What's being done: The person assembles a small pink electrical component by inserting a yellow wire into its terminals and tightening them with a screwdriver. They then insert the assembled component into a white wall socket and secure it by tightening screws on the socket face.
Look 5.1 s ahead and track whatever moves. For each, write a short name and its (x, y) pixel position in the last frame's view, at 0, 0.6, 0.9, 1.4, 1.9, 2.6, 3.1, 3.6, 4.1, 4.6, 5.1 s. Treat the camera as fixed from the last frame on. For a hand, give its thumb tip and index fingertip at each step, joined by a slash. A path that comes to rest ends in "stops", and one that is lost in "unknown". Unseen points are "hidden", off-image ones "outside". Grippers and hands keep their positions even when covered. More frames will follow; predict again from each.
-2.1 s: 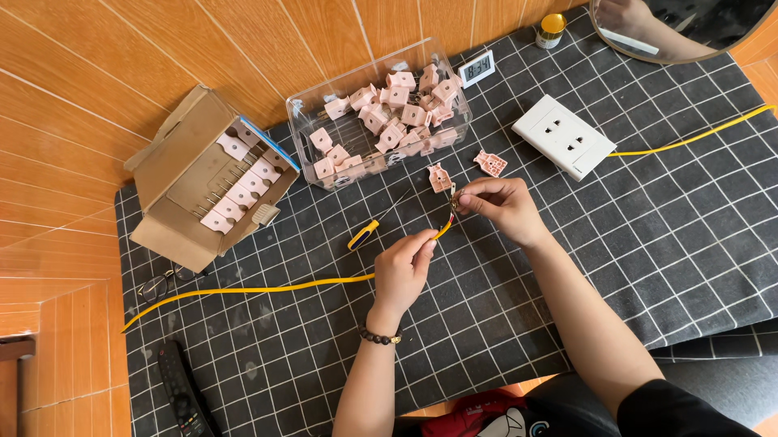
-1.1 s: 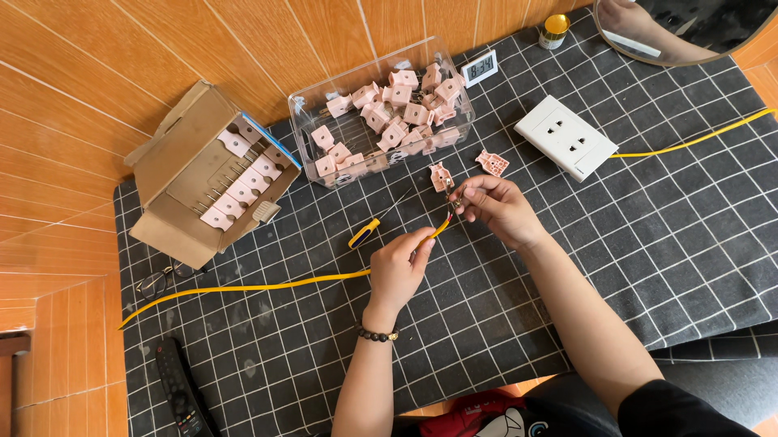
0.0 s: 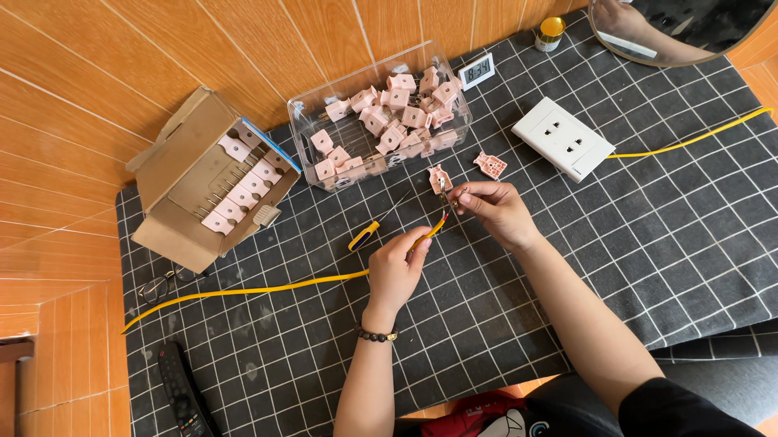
yellow and black screwdriver: (371, 228) (367, 228) (385, 231) (396, 238) (394, 237) (397, 237) (398, 235) (403, 235) (405, 238) (379, 224) (377, 227)
left hand: (429, 240)/(430, 229) (366, 236)/(364, 223) (382, 228)/(381, 222) (400, 233)/(397, 230) (399, 235)/(394, 228) (400, 235)/(401, 228) (401, 234)/(401, 228) (403, 238)/(411, 235) (406, 242)/(418, 253) (378, 227)/(381, 219) (411, 234)/(407, 228)

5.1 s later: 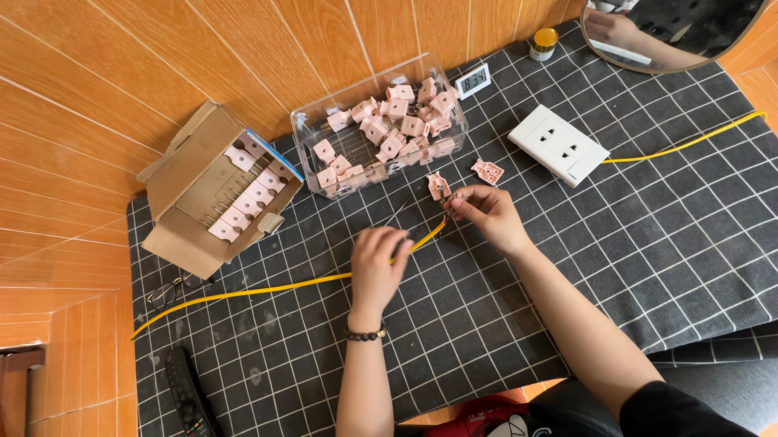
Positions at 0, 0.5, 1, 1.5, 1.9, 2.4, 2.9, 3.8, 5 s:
yellow cable with metal prongs: (298, 284) (299, 288) (299, 287) (298, 289) (299, 289) (301, 291) (301, 297) stops
pink plug casing half: (487, 172) (487, 172) (486, 167) (492, 163) (486, 182) (473, 192) (462, 199) (455, 202) (457, 205)
left hand: (410, 241)/(406, 234) (428, 246)/(425, 236) (426, 246)/(423, 235) (426, 247)/(426, 237) (428, 248)/(427, 238) (429, 247)/(432, 231) (425, 249)/(436, 231) stops
right hand: (451, 201)/(447, 199) (476, 181)/(479, 171) (484, 180)/(500, 163) (501, 170)/(496, 149) (494, 172)/(483, 161) (463, 194)/(459, 183) (454, 210)/(448, 200) (447, 214)/(436, 195) (454, 194)/(439, 193)

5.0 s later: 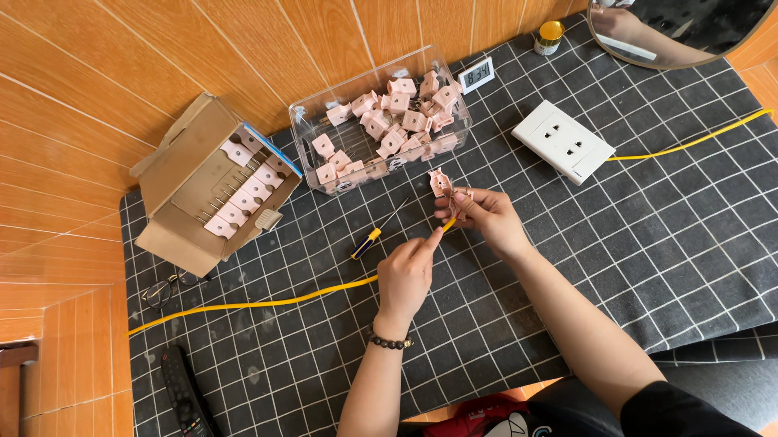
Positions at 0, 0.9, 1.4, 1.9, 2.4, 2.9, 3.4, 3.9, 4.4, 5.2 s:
yellow cable with metal prongs: (303, 297) (294, 304) (295, 314) (292, 324) (297, 319) (291, 311) stops
pink plug casing half: (459, 203) (436, 232) (431, 245) (420, 249) (419, 248) (427, 228) (431, 217) (430, 219) (434, 220) (436, 226)
pink plug casing half: (440, 183) (440, 183) (440, 183) (437, 191) (428, 195) (403, 223) (411, 229) (408, 230) (420, 224) (430, 227)
left hand: (428, 248)/(441, 229) (417, 236)/(418, 219) (419, 237)/(427, 229) (440, 204)/(437, 186) (425, 199)/(432, 194) (396, 233)/(404, 226) (407, 245)/(411, 227) (406, 242)/(408, 220) (422, 242)/(424, 222) (430, 243)/(434, 228)
right hand: (456, 191)/(440, 190) (423, 236)/(417, 234) (414, 254)/(417, 257) (408, 257)/(409, 259) (413, 256)/(411, 258) (417, 230)/(410, 234) (421, 217)/(414, 219) (421, 220)/(414, 221) (423, 221)/(416, 224) (430, 237)/(413, 231)

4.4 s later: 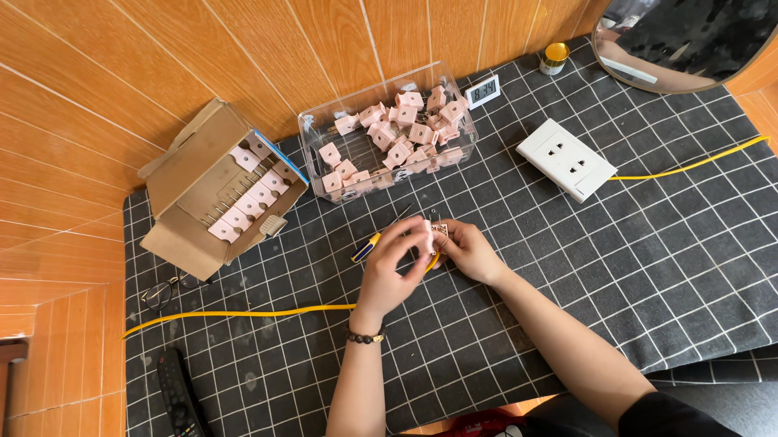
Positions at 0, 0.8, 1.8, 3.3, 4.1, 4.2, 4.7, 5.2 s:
yellow cable with metal prongs: (294, 312) (296, 313) (297, 325) (294, 329) stops
pink plug casing half: (439, 232) (442, 239) (433, 260) (422, 259) (424, 255) (424, 255) (412, 251) (413, 252)
pink plug casing half: (428, 237) (437, 240) (431, 258) (420, 258) (423, 254) (423, 254) (411, 250) (412, 251)
left hand: (428, 254)/(431, 234) (435, 255)/(440, 241) (434, 247)/(421, 275) (420, 236)/(412, 264) (421, 234)/(409, 265) (420, 233)/(410, 265) (407, 229)/(404, 261) (408, 229)/(403, 262)
right hand: (428, 233)/(421, 235) (435, 250)/(419, 243) (420, 277)/(409, 217) (422, 258)/(423, 252) (421, 261)/(423, 239) (417, 261)/(418, 242) (440, 230)/(442, 210) (445, 229)/(446, 224)

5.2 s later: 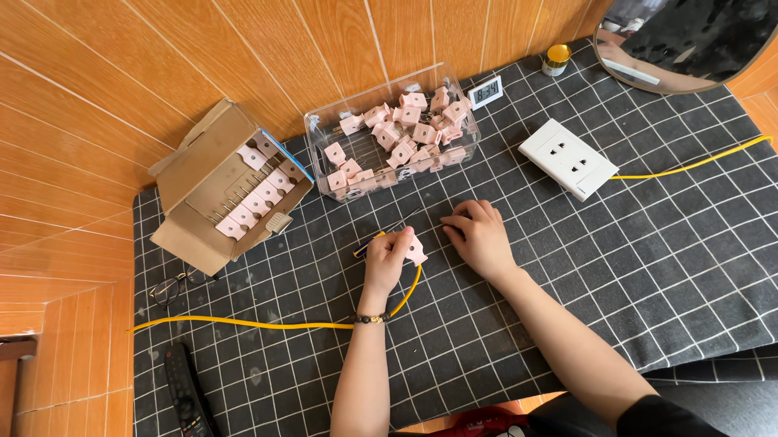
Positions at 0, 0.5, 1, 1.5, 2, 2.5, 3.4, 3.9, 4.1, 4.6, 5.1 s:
yellow cable with metal prongs: (294, 327) (296, 327) (297, 328) (295, 327) (306, 291) stops
yellow and black screwdriver: (378, 237) (378, 237) (378, 237) (378, 237) (376, 237) (393, 222) (419, 248) (422, 248) (421, 246) (416, 235) (418, 238)
pink plug casing half: (415, 251) (422, 258) (423, 262) (424, 252) (475, 191) (476, 191) (473, 196) stops
pink plug casing half: (413, 250) (421, 257) (421, 261) (423, 251) (474, 192) (475, 192) (471, 197) (467, 198) stops
left hand: (410, 228)/(404, 261) (416, 234)/(412, 267) (419, 238)/(408, 270) (418, 232)/(412, 263) (364, 254)/(366, 236) (377, 234)/(385, 217) (429, 249)/(422, 240) (429, 249)/(427, 244) (430, 246)/(428, 240) (419, 240)/(424, 234) (422, 239)/(424, 225)
right hand: (446, 229)/(447, 224) (434, 238)/(437, 234) (426, 251)/(416, 258) (414, 267)/(414, 256) (468, 200)/(469, 198) (468, 201)/(470, 196) (461, 206)/(469, 198) stops

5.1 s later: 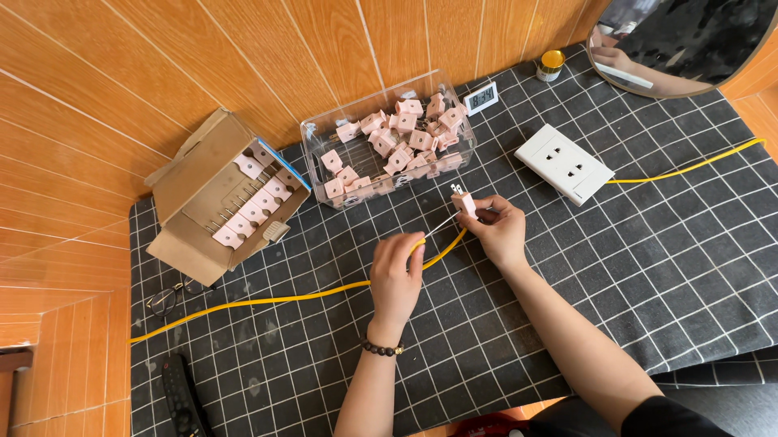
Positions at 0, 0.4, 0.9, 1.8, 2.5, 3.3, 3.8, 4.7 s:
left hand: (421, 245)/(422, 232) (417, 245)/(412, 228) (413, 242)/(411, 229) (414, 245)/(406, 229) (413, 245)/(408, 230) (407, 243)/(401, 228) (412, 243)/(406, 227) (409, 239)/(426, 244)

